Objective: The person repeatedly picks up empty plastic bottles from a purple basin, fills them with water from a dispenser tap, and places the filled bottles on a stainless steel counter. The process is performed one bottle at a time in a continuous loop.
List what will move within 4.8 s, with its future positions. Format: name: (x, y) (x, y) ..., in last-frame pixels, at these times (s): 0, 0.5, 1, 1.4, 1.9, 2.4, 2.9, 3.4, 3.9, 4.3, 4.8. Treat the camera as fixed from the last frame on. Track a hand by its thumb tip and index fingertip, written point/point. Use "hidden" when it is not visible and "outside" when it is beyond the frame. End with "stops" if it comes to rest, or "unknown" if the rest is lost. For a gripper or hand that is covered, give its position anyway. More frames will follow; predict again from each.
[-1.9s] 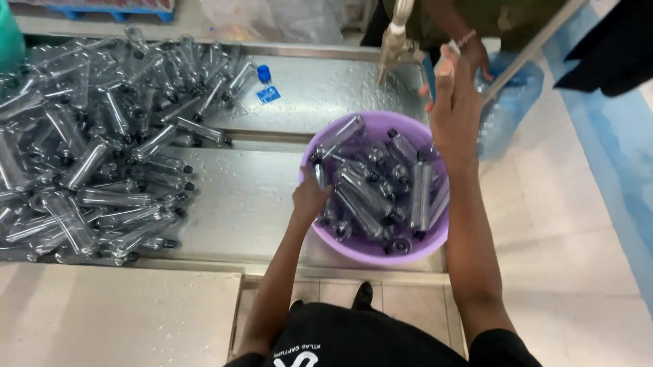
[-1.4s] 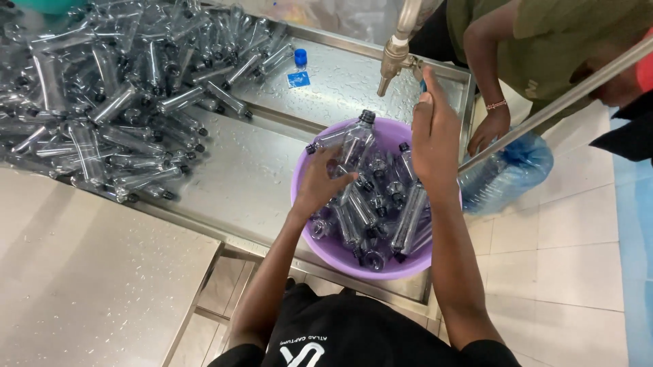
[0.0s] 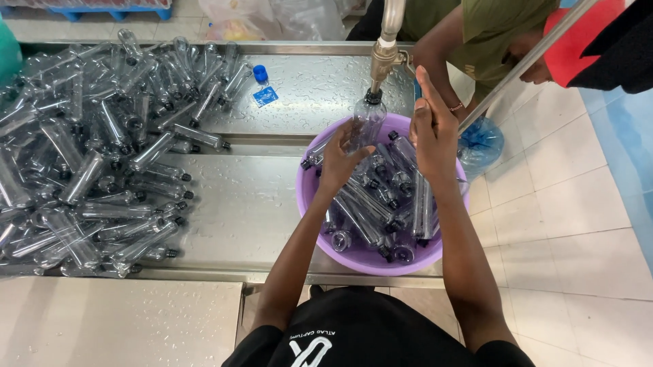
clear plastic bottle with black neck: (423, 208) (423, 208) (423, 208) (423, 208) (423, 208) (423, 208) (423, 208) (423, 208) (428, 193) (456, 175) (508, 106)
blue tap lever handle: (416, 84) (415, 87) (415, 106) (415, 106) (414, 100) (417, 98) (420, 98) (424, 107) stops
right hand: (422, 101)/(421, 69) (421, 104)/(419, 68) (448, 113)/(457, 79) (463, 146)/(454, 132) (416, 111)/(420, 77) (415, 110)/(419, 76) (418, 111)/(417, 80) (425, 168)/(438, 152) (413, 212)/(445, 192) (424, 181)/(447, 195) (454, 149)/(484, 114)

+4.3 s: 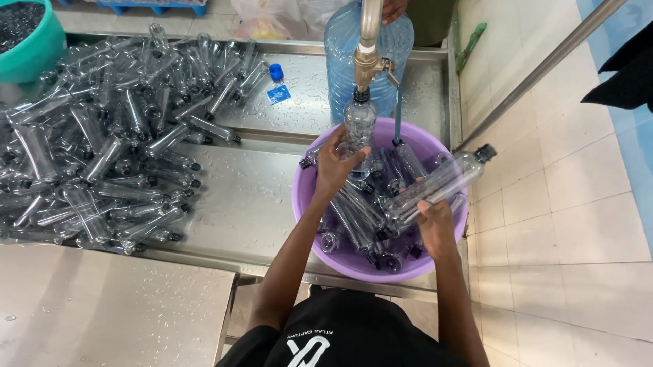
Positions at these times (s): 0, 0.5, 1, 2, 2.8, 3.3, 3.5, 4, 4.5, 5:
clear plastic bottle with black neck: (358, 124) (357, 123) (357, 124) (344, 134) (170, 252) outside outside (70, 362) stops
clear plastic bottle with black neck: (439, 186) (494, 120) (432, 72) (379, 136) (368, 134) (377, 131) (380, 131) (390, 127) (373, 126) (377, 120)
left hand: (370, 153)/(347, 125) (366, 152)/(343, 124) (370, 152)/(346, 125) (351, 164)/(329, 134) (190, 249)/(161, 247) (66, 354)/outside (54, 362)/outside (69, 340)/outside (383, 176)/(359, 133) (388, 152)/(362, 129)
right hand: (409, 190)/(432, 206) (439, 159)/(476, 126) (384, 122)/(432, 77) (382, 160)/(403, 132) (371, 157)/(383, 138) unknown

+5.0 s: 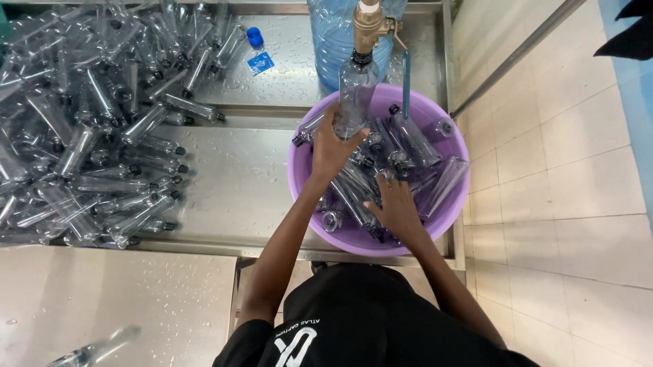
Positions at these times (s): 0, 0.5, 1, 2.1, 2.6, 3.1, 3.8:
clear plastic bottle with black neck: (367, 192) (397, 191) (444, 197) (456, 86) (436, 87) (422, 125) (389, 119)
left hand: (369, 129)/(341, 104) (370, 130)/(343, 102) (372, 130)/(346, 104) (369, 130)/(342, 104) (368, 130)/(342, 105) (365, 131)/(341, 107) (358, 142)/(333, 120)
right hand: (364, 202)/(377, 176) (411, 203)/(433, 164) (482, 182)/(457, 166) (408, 106)/(480, 53) (400, 94)/(453, 49) (395, 128)/(438, 79) (392, 128)/(410, 90)

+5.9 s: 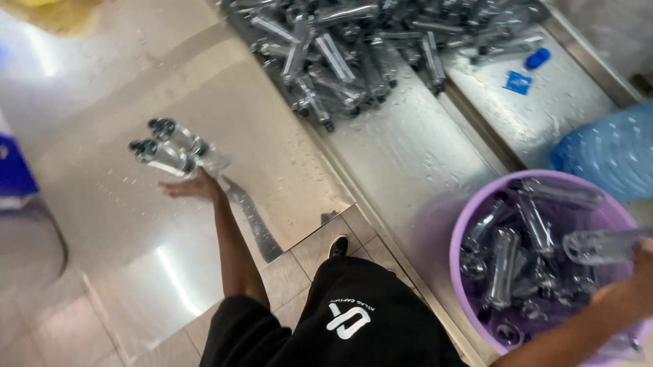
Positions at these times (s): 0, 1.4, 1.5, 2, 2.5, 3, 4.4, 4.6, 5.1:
clear plastic bottle with black neck: (607, 246) (637, 250) (636, 249) (634, 246) (632, 248) (631, 250) (299, 199) (254, 212) (185, 202)
clear plastic bottle with black neck: hidden (598, 288) (601, 293) outside outside outside outside (611, 270) (634, 271)
left hand: (192, 155)/(152, 183) (616, 292)/(602, 247) (613, 292)/(602, 248) (608, 286)/(597, 243) (608, 288)/(598, 245) (608, 287)/(601, 242) (312, 205)/(293, 195) (271, 212)/(246, 208) (204, 200)/(177, 204)
right hand: (641, 242)/(651, 243) (571, 299)/(605, 311) (580, 304)/(609, 317) outside outside outside (616, 270)/(639, 271) (617, 269)/(632, 271) unknown

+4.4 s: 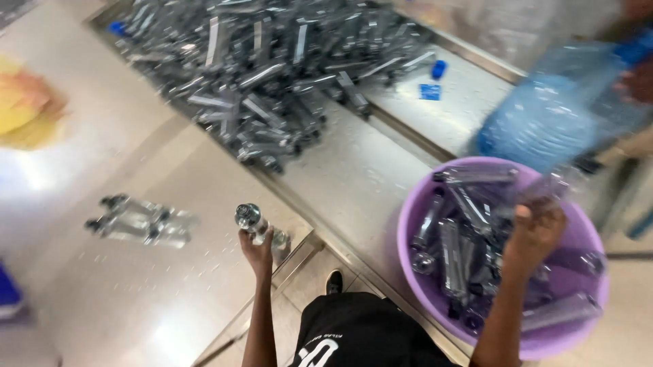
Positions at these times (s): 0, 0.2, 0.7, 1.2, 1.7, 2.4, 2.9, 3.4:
clear plastic bottle with black neck: (259, 225) (217, 250) (153, 257) hidden hidden hidden hidden hidden
clear plastic bottle with black neck: (551, 189) (529, 211) (540, 205) (553, 198) (539, 193) (539, 188) (543, 189) (537, 187)
left hand: (271, 228)/(253, 223) (238, 245)/(216, 246) (179, 250)/(154, 260) (176, 234)/(179, 242) (450, 231)/(438, 189) (537, 227)/(520, 184) (542, 225)/(518, 183) (535, 224)/(512, 181)

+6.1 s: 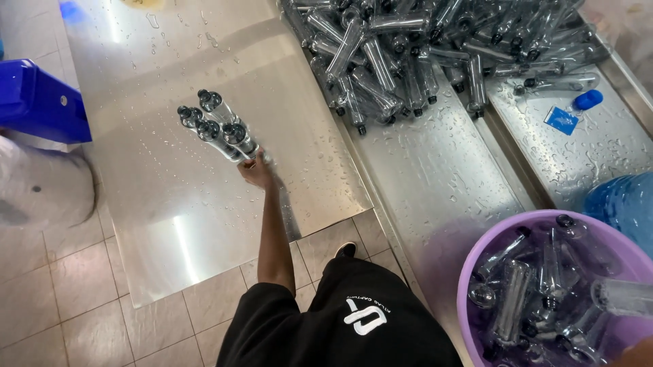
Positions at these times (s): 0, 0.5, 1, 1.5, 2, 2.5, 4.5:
clear plastic bottle with black neck: hidden outside outside outside outside outside (225, 166)
clear plastic bottle with black neck: hidden hidden hidden hidden (614, 338) outside hidden
left hand: (259, 147)/(248, 161) (237, 149)/(240, 133) (393, 181)/(393, 176) outside/(651, 299) outside/(641, 287) outside/(648, 289) (247, 166)/(212, 167)

